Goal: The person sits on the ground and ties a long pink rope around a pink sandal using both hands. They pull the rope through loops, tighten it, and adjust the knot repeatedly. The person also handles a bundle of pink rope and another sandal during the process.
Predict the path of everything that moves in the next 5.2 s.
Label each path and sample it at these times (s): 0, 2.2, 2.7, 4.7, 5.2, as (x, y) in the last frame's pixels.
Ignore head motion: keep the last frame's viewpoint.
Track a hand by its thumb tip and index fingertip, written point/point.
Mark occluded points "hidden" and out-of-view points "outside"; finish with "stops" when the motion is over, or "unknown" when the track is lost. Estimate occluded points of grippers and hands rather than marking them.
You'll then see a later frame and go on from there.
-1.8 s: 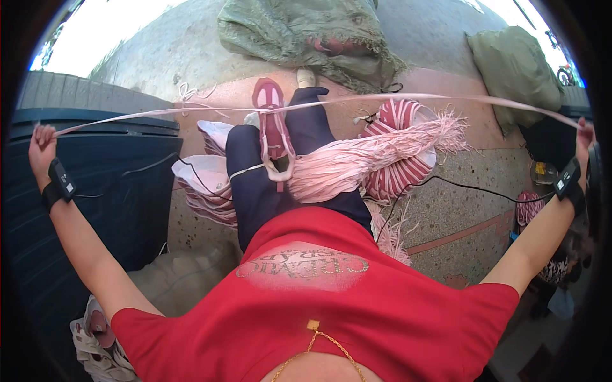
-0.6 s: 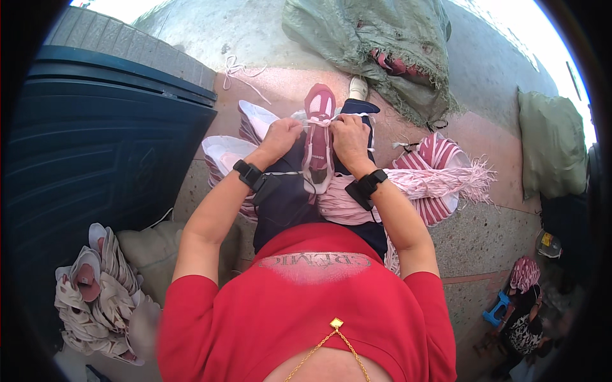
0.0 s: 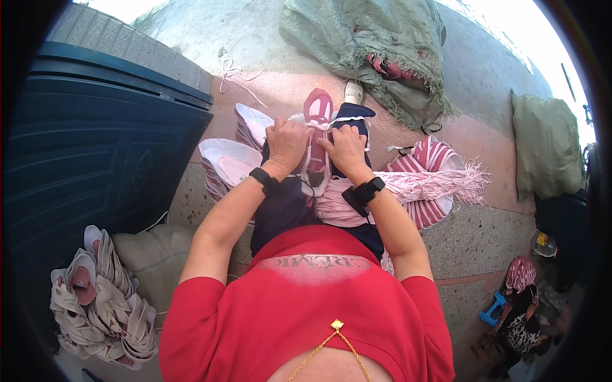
pink shoelace: (319, 125) (318, 124) (309, 122) (405, 151) (340, 158)
left hand: (311, 132)/(302, 129) (313, 121)/(313, 117) (305, 120)/(305, 115) (355, 151)/(358, 141) (81, 115)/(84, 114)
right hand: (325, 140)/(333, 136) (317, 137)/(319, 135) (312, 133)/(315, 132) unknown

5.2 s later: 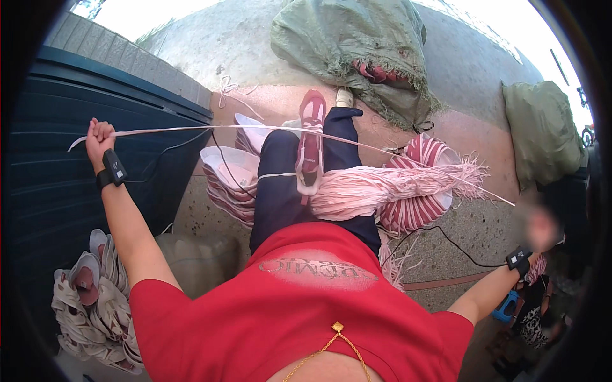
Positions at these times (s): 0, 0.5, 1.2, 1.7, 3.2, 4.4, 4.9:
pink shoelace: (311, 132) (316, 134) (314, 132) (295, 130) (310, 129) (328, 130) (332, 122)
pink and maroon shoe: (310, 143) (310, 143) (311, 142) (311, 142) (309, 143) (295, 120) (293, 108)
left hand: (92, 120)/(95, 119) (309, 128)/(304, 128) (298, 129)/(295, 139) (100, 78)/(110, 74) (295, 130)/(291, 131) (319, 129)/(324, 117) (315, 102)/(317, 96)
right hand: (551, 219)/(547, 222) (346, 130)/(347, 138) (335, 143)/(336, 142) (339, 135)/(340, 134) (323, 138)/(323, 136) (303, 141)/(303, 136) (295, 120)/(297, 118)

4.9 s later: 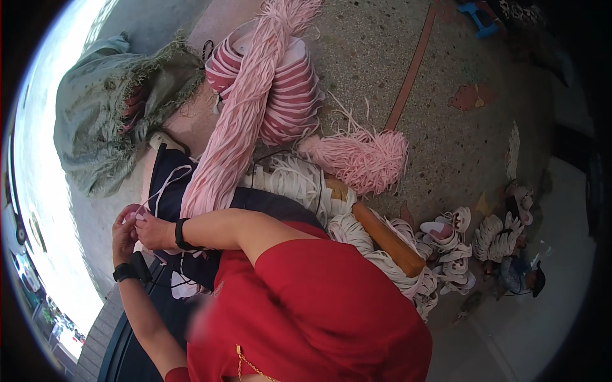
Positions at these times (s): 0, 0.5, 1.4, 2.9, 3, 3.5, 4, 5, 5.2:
pink shoelace: (153, 196) (149, 208) (126, 205) (137, 249) (138, 252) (135, 257) (124, 239) (136, 228) (133, 226)
pink and maroon shoe: (142, 225) (134, 215) (157, 229) stops
knotted bundle of pink laces: (356, 159) (356, 159) (356, 159) (361, 157) (361, 157) (360, 156) (430, 119) (528, 150) (524, 162)
left hand: (133, 214)/(131, 205) (135, 212)/(133, 205) (153, 209)/(150, 198) (65, 319)/(63, 309) (85, 340)/(85, 333) (91, 330)/(94, 326) (58, 259)/(57, 249) (80, 244)/(83, 247) (83, 237)/(86, 239)
right hand: (143, 241)/(143, 236) (81, 274)/(75, 268) (43, 150)/(51, 148) (316, 148)/(319, 144) (312, 152)/(316, 141) (331, 164)/(334, 157) (484, 139)/(486, 127) (585, 185)/(586, 178) (584, 192)/(586, 184)

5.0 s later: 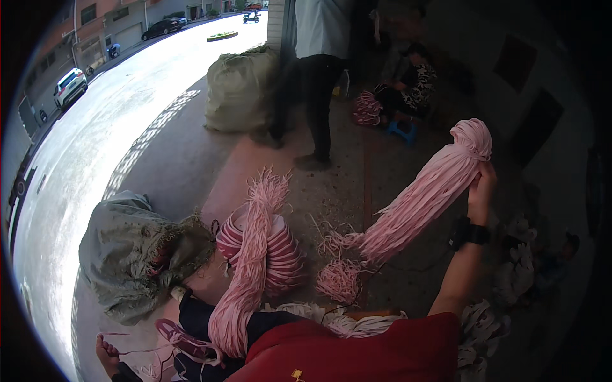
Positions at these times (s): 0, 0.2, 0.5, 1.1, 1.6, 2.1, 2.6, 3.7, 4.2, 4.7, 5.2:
pink shoelace: (158, 349) (155, 347) (157, 349) (159, 353) (157, 354) (154, 352) (155, 353) (164, 358) (166, 355) (162, 361) (158, 363)
knotted bundle of pink laces: (428, 193) (434, 203) (421, 212) (441, 196) (440, 210) (433, 229) (430, 226) (397, 177) (368, 189) (393, 206) (352, 195)
left hand: (97, 334)/(100, 338) (103, 332)/(105, 334) (108, 336)/(111, 337) (108, 342)/(110, 341) (103, 340)/(106, 341) (99, 334)/(102, 333) (102, 332)/(104, 332) (112, 359)/(114, 358) (114, 351)/(117, 350) (110, 351)/(112, 350) (111, 347)/(113, 347)
right hand: (482, 157)/(481, 152) (488, 160)/(486, 154) (490, 162)/(489, 155) (511, 151)/(509, 143) (505, 164)/(509, 149) (500, 180)/(506, 178) (491, 179)/(500, 175) (457, 94)/(456, 85) (438, 93)/(434, 82) (452, 115)/(452, 100) (390, 145)/(389, 129)

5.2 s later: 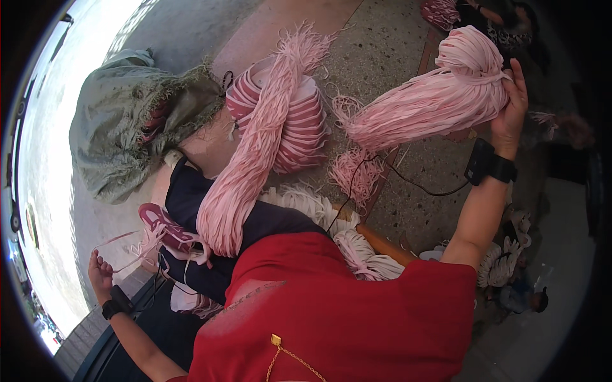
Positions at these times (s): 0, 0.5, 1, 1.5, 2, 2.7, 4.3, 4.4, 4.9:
pink shoelace: (142, 256) (141, 254) (146, 239) (146, 240) (149, 238) (147, 235) (150, 236) stops
knotted bundle of pink laces: (435, 100) (442, 125) (474, 195) (454, 219) (450, 237) (446, 244) (450, 267) (453, 264) (456, 259)
left hand: (94, 252)/(97, 250) (94, 247)/(97, 245) (91, 228)/(94, 225) (93, 241)/(95, 237) (99, 238)/(102, 235) (97, 241)/(99, 236) (95, 240)/(97, 237) (95, 242)/(98, 237) (96, 249)/(98, 246)
right hand: (508, 78)/(511, 59) (555, 130)/(550, 99) (561, 198)/(566, 182) (528, 239)/(534, 235) (504, 261)/(508, 257) (500, 267)/(497, 261) (479, 284)/(484, 275) (481, 281)/(486, 272) (488, 274)/(493, 266)

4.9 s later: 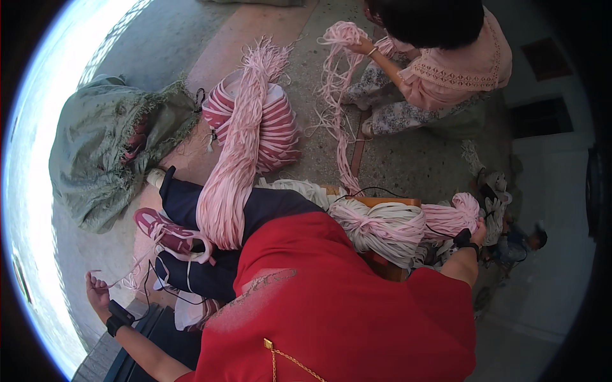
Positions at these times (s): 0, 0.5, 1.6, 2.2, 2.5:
knotted bundle of pink laces: (443, 217) (432, 204) (427, 204) (439, 188) (449, 191)
left hand: (87, 274)/(88, 270) (89, 280)/(92, 279) (88, 285)/(90, 282) (93, 291)/(97, 293) (92, 289)/(95, 290)
right hand: (477, 220)/(478, 213) (477, 212)/(479, 204) (475, 208)/(477, 200) (489, 197)/(496, 196) (491, 201)/(498, 202)

